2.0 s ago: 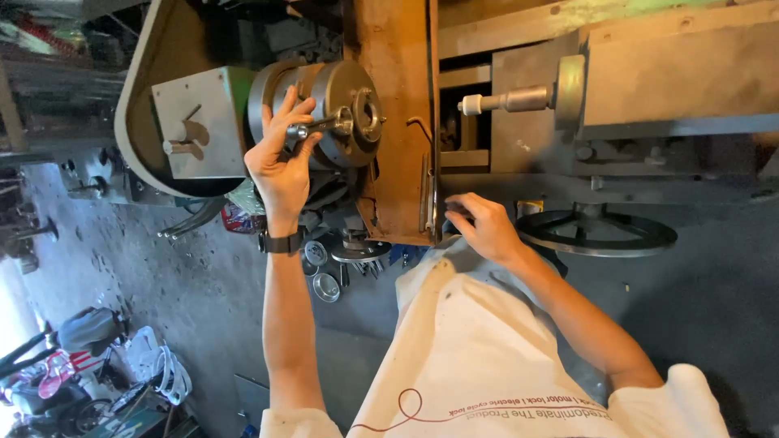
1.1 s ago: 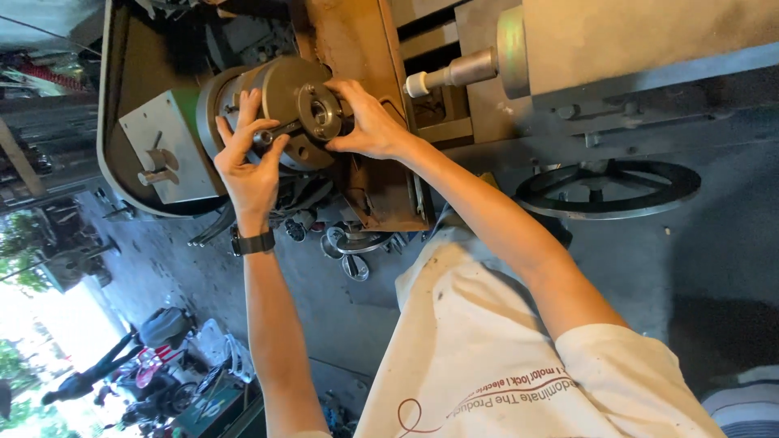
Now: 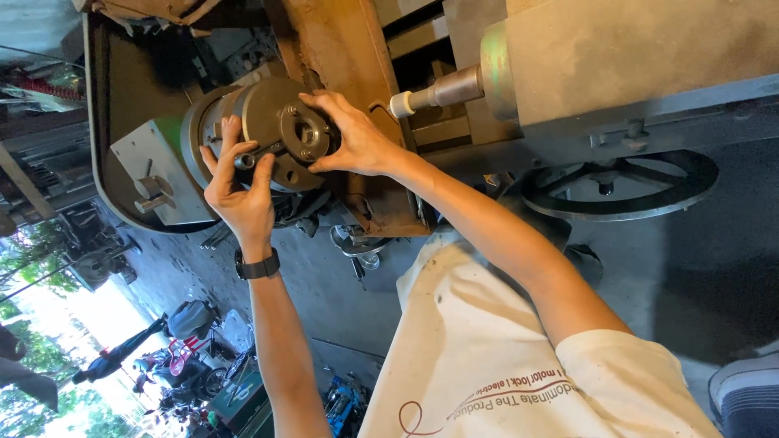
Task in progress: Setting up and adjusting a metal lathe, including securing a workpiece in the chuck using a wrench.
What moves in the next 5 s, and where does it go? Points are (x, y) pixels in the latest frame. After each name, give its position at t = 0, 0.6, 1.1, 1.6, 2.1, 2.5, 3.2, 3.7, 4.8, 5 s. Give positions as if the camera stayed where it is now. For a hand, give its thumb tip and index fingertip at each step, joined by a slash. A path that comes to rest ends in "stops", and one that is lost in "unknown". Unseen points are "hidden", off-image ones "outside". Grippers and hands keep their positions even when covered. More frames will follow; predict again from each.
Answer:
round metal lathe chuck: (258, 136) (256, 137) (254, 139) (264, 145) (253, 139) (261, 142) (235, 146) (244, 150) (241, 152) (239, 155)
steel connecting rod workpiece: (275, 148) (272, 147) (270, 149) (276, 147) (268, 152) (262, 159) (258, 163) (255, 166) (244, 167) (244, 168)
left hand: (272, 151)/(258, 144) (269, 149)/(257, 146) (269, 150)/(257, 147) (264, 155)/(234, 103) (275, 154)/(257, 149) (257, 168)/(227, 117) (305, 110)/(299, 107) (318, 145)/(314, 149) (326, 146)/(306, 118) (319, 144)/(308, 121)
right hand: (310, 174)/(302, 99) (309, 174)/(303, 101) (309, 174)/(303, 101) (309, 175)/(299, 96) (306, 177)/(299, 100) (306, 177)/(296, 99) (314, 173)/(310, 102) (311, 166)/(302, 102) (331, 153)/(307, 99) (327, 128)/(344, 139)

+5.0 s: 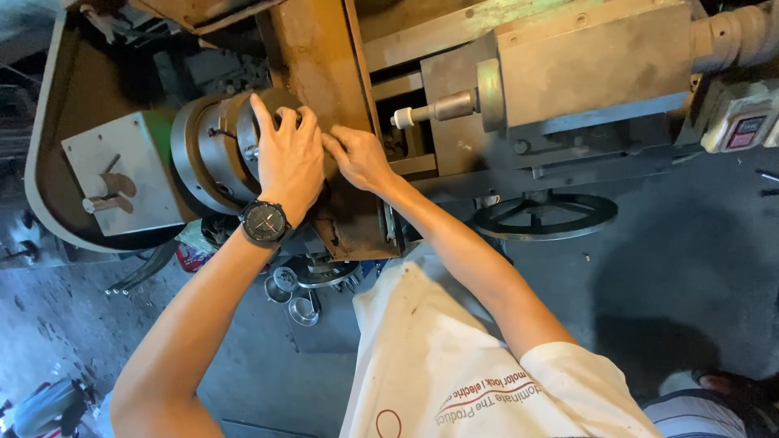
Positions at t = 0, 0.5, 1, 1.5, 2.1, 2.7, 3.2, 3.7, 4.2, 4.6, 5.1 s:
round metal lathe chuck: (234, 152) (232, 152) (201, 187) (222, 169) (220, 170) (225, 168) (205, 184) (225, 169) (212, 174) (226, 164) (218, 165)
steel connecting rod workpiece: (253, 153) (262, 147) (299, 140) stops
small silver wrench: (331, 131) (357, 158) (377, 178) (361, 198) (322, 163) (323, 173) (321, 159) (318, 170) (332, 162) (315, 159) (335, 159)
left hand: (317, 149)/(308, 130) (323, 157)/(316, 126) (167, 170)/(153, 160) (180, 139)/(154, 126) (174, 142)/(156, 129) (183, 154)/(157, 137) (201, 189)/(151, 185) (184, 160)/(159, 144) (218, 210)/(175, 206) (184, 148)/(160, 131) (192, 164)/(158, 151)
right hand: (322, 138)/(335, 152) (318, 141)/(335, 155) (366, 210)/(371, 176) (358, 226)/(361, 215) (330, 185)/(317, 152) (322, 192)/(317, 168) (330, 181)/(314, 152) (321, 196)/(314, 163) (331, 184)/(327, 158) (322, 180)/(307, 147) (338, 174)/(327, 148)

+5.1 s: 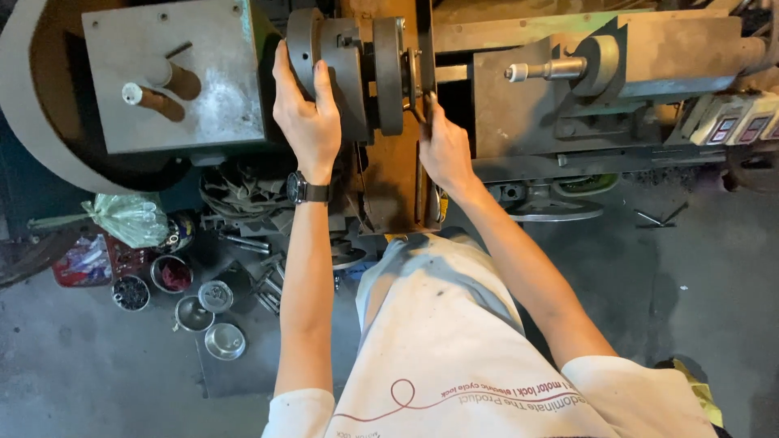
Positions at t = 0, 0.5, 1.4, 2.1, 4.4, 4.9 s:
round metal lathe chuck: (347, 77) (353, 77) (341, 81) (362, 77) (372, 81) (365, 82)
small silver wrench: (431, 109) (420, 159) hidden hidden hidden hidden
dark metal rod: (419, 192) (441, 186) (474, 176) (488, 182) hidden outside
left hand: (318, 68)/(281, 45) (320, 67)/(284, 44) (328, 140)/(298, 139) (331, 112)/(306, 106) (349, 159)/(342, 144) (334, 18)/(310, 22)
right hand: (425, 127)/(428, 96) (409, 187)/(427, 191) (462, 185)/(467, 190) (475, 185)/(477, 203) unknown

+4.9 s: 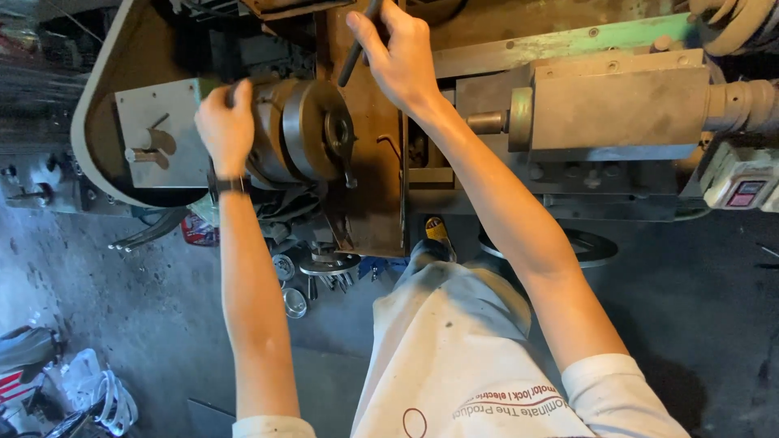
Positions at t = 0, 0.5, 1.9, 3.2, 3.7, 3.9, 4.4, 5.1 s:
round metal lathe chuck: (290, 130) (283, 129) (286, 130) (282, 128) (275, 137) (275, 137) (279, 132) (275, 137)
dark metal rod: (358, 46) (379, 54) (358, 48) (334, 47) (377, 123) (364, 215) hidden hidden
left hand: (244, 86)/(235, 87) (300, 216)/(291, 203) (232, 89)/(223, 75) (269, 180)/(243, 177) (230, 194)/(214, 187) (216, 104)/(194, 91) (233, 96)/(220, 84) (231, 99)/(218, 86)
right hand: (352, 20)/(366, 41) (375, 30)/(378, 45) (355, 28)/(364, 45) (339, 4)/(339, 27) (395, 108)/(385, 115) (369, 213)/(361, 208) (383, 191)/(383, 185) (368, 206)/(373, 195)

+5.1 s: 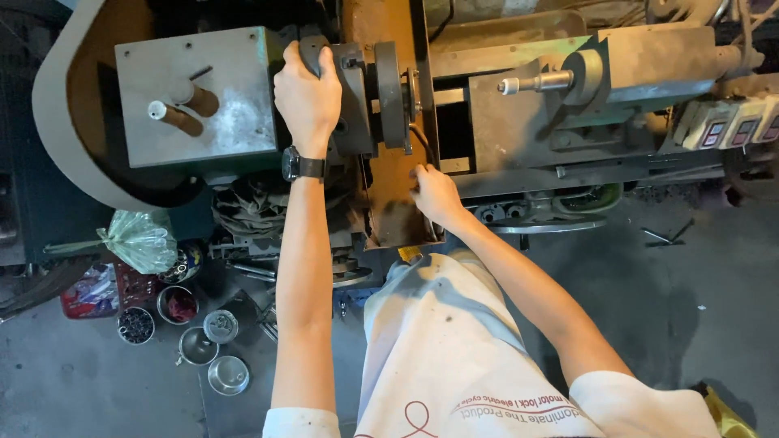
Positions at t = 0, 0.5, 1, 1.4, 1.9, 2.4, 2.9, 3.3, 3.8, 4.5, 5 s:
small silver wrench: hidden (433, 126) (419, 113) (426, 117) (422, 113) (417, 117) (428, 118) (420, 118) (420, 139) (420, 185) (420, 185)
large olive rag: (250, 209) (250, 209) (250, 209) (250, 209) (250, 209) (250, 209) (250, 209) (250, 209) (250, 209) (250, 209) (217, 295)
left hand: (323, 50)/(293, 42) (323, 51)/(292, 42) (323, 53)/(293, 42) (319, 58)/(293, 45) (332, 109)/(299, 83) (323, 75)/(290, 54) (338, 143)/(301, 128) (323, 74)/(291, 55) (327, 97)/(292, 76) (318, 143)/(292, 124) (243, 281)/(226, 286)
right hand: (411, 193)/(414, 181) (433, 131)/(436, 119) (418, 119)/(417, 107) (427, 123)/(427, 110) (422, 112)/(423, 104) (417, 118)/(418, 113) (429, 118)/(430, 112) (420, 122)/(417, 114) (419, 123)/(417, 121) (335, 214)/(330, 201) (225, 262)/(212, 243)

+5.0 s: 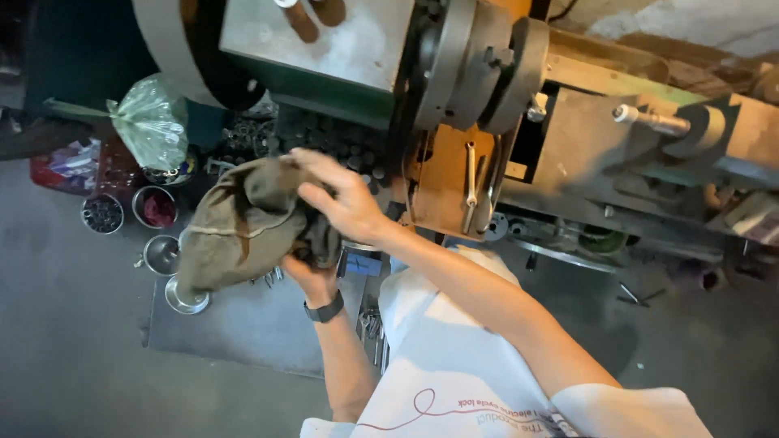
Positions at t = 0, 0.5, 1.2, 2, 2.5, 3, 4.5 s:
large olive rag: (253, 221) (289, 175) (326, 151) hidden hidden hidden hidden
left hand: (289, 217)/(268, 215) (305, 191)/(270, 197) (333, 163)/(316, 181) (482, 336)/(482, 333) (439, 298)/(426, 294) (446, 295)/(431, 290) (420, 290)/(408, 293)
right hand: (301, 194)/(292, 169) (341, 178)/(363, 168) (571, 303)/(568, 302) (475, 276)/(476, 276) (478, 140)/(477, 133) (498, 118)/(500, 112) (427, 291)/(421, 280)

